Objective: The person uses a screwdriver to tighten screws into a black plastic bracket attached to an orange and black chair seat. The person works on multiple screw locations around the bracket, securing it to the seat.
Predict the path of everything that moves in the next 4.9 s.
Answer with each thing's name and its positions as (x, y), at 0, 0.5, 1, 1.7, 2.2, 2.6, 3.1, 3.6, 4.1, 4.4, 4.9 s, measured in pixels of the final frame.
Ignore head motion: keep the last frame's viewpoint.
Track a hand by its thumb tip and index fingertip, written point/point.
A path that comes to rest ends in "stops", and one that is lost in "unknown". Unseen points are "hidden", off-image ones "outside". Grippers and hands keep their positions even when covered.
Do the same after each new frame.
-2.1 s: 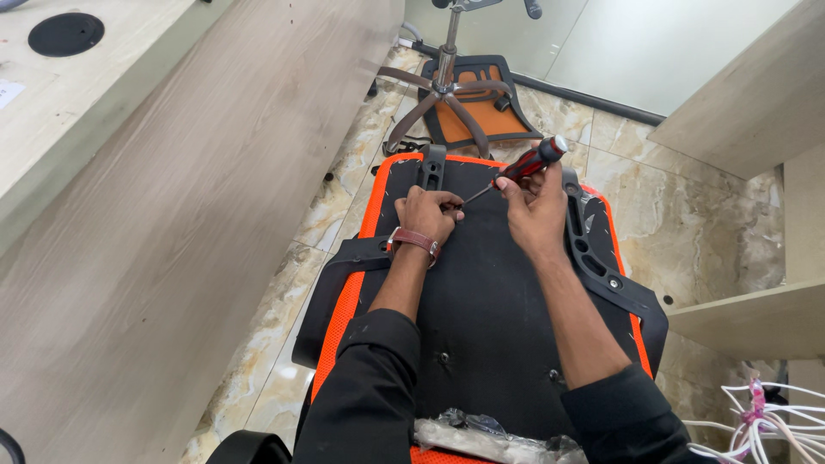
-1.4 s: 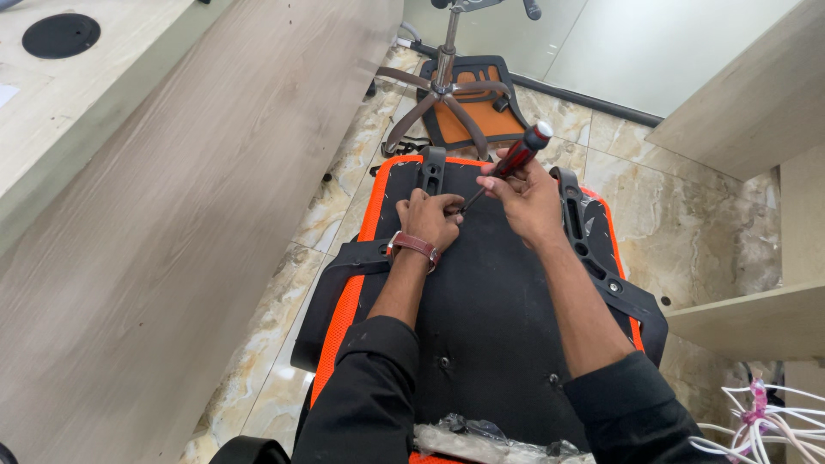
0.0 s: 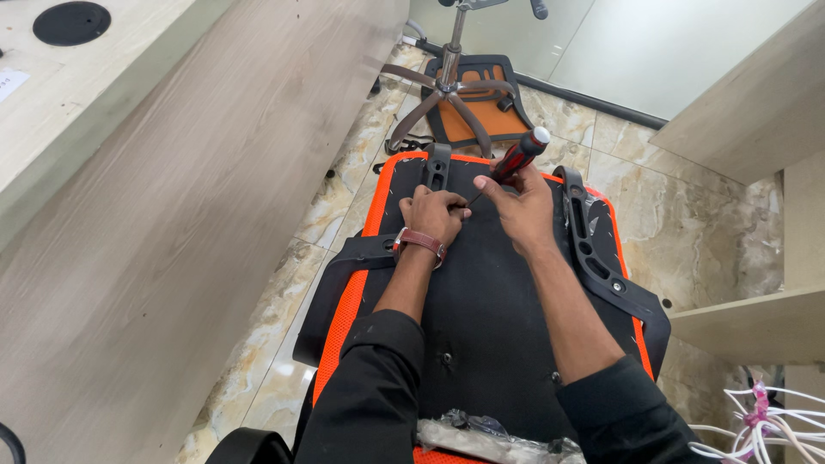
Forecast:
right hand: (478, 182)/(493, 164) (487, 176)/(502, 160) (478, 179)/(496, 163) (490, 182)/(500, 142) (488, 179)/(502, 143) (485, 185)/(496, 147) (488, 182)/(499, 149) (484, 179)/(498, 150) (476, 176)/(488, 164) (484, 186)/(493, 163) (488, 176)/(502, 151)

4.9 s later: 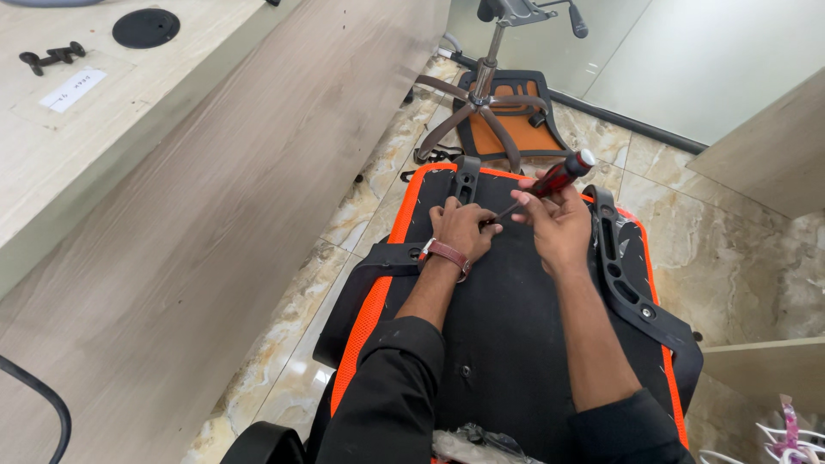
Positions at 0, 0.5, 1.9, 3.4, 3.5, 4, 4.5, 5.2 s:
red and black screwdriver: (548, 183) (541, 174) (543, 177) (559, 204) (561, 211) (570, 220) (599, 226) (571, 222)
left hand: (499, 229)/(494, 220) (505, 220)/(504, 217) (507, 221)/(505, 216) (475, 230)/(474, 219) (476, 240)/(474, 225) (487, 254)/(482, 238) (514, 251)/(522, 229) (530, 254)/(529, 222)
right hand: (524, 193)/(539, 169) (524, 200)/(533, 179) (517, 198)/(537, 169) (535, 209)/(546, 195) (536, 214)/(547, 201) (542, 226)/(555, 210) (568, 230)/(585, 210) (538, 232)/(555, 226)

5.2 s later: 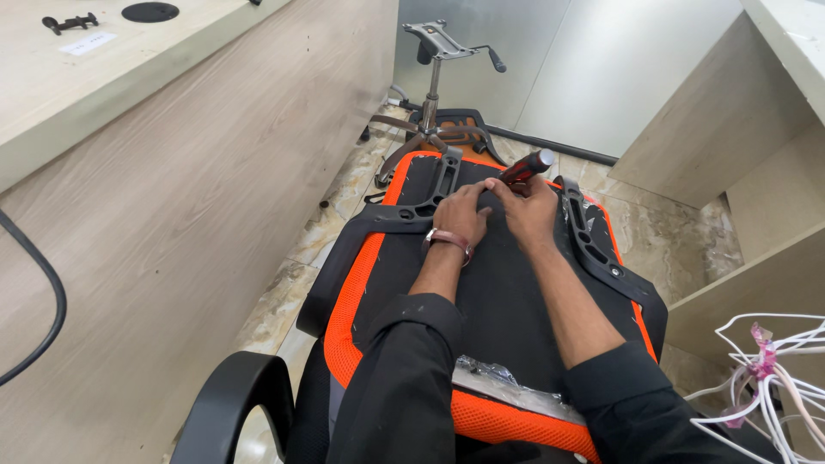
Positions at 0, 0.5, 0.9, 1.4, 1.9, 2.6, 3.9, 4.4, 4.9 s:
left hand: (488, 210)/(483, 182) (495, 201)/(494, 173) (488, 190)/(488, 183) (471, 217)/(462, 172) (473, 219)/(473, 176) (468, 218)/(477, 177) (471, 226)/(481, 179) (444, 204)/(418, 180) (453, 220)/(431, 210)
right hand: (492, 183)/(505, 178) (504, 175)/(523, 165) (516, 188)/(544, 139) (537, 170)/(566, 160) (535, 166)/(564, 147) (539, 164)/(555, 133) (531, 161)/(550, 149) (531, 168)/(545, 148) (535, 168)/(549, 151)

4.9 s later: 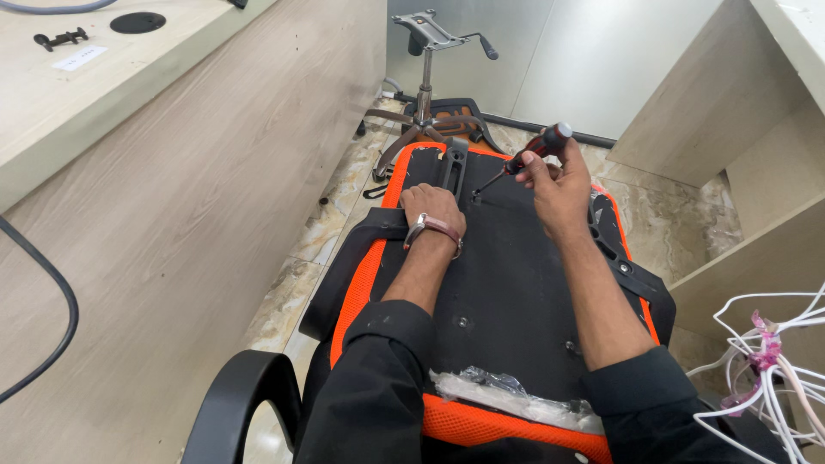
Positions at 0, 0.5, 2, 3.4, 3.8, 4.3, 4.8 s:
red and black screwdriver: (526, 157) (531, 158) (508, 155) stops
left hand: (452, 211)/(429, 202) (452, 206)/(438, 181) (458, 218)/(463, 178) (471, 187)/(467, 185) (465, 203)/(467, 175) (457, 212)/(464, 174) (458, 217)/(465, 173)
right hand: (526, 155)/(539, 137) (536, 152)/(549, 138) (502, 162)/(513, 137) (500, 161)/(510, 145) (490, 164)/(502, 150) (495, 162)/(510, 157) (502, 156)/(524, 143)

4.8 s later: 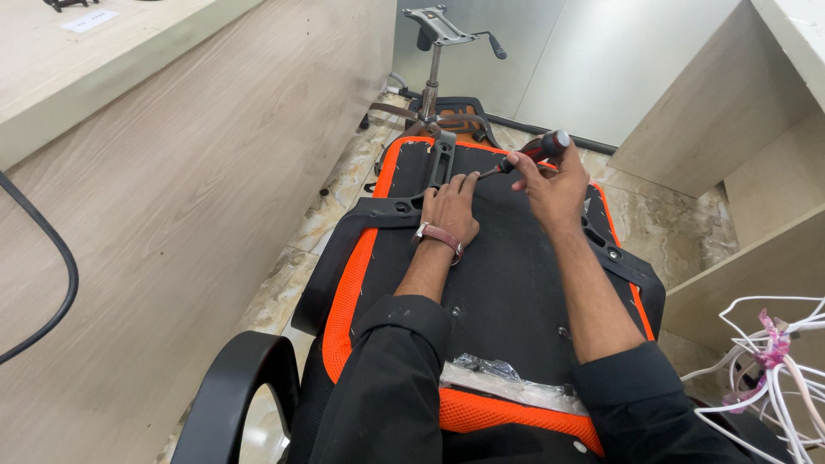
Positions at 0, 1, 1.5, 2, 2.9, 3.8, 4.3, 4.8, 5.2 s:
red and black screwdriver: (526, 155) (526, 174) (516, 174) (536, 170) (515, 166) (529, 169) (532, 163) (527, 157) (522, 157)
left hand: (464, 216)/(473, 172) (491, 188)/(485, 173) (494, 195)/(497, 173) (470, 202)/(468, 166) (493, 181)/(487, 166) (494, 180)/(489, 172) (483, 184)/(483, 173) (476, 186)/(476, 168) (482, 180)/(481, 170)
right hand: (514, 156)/(536, 143) (518, 167)/(543, 155) (511, 181)/(520, 154) (555, 163)/(568, 147) (507, 171)/(528, 137) (536, 166)/(547, 143) (539, 159)/(554, 132) (538, 154)/(550, 123) (526, 165)/(537, 135)

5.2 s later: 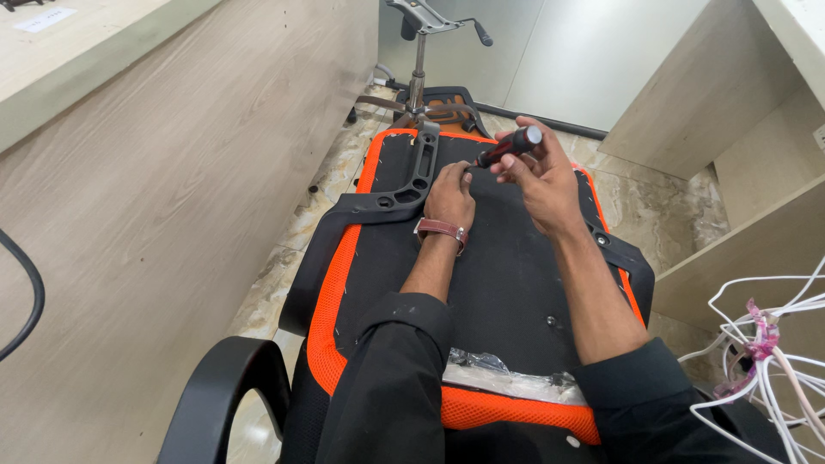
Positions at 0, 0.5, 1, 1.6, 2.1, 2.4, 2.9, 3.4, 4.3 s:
right hand: (508, 158)/(518, 127) (506, 170)/(522, 134) (493, 164)/(511, 130) (503, 170)/(506, 133) (500, 166)/(515, 132) (487, 159)/(503, 148) (482, 167)/(497, 161) (485, 174)/(499, 141) (472, 161)/(483, 146)

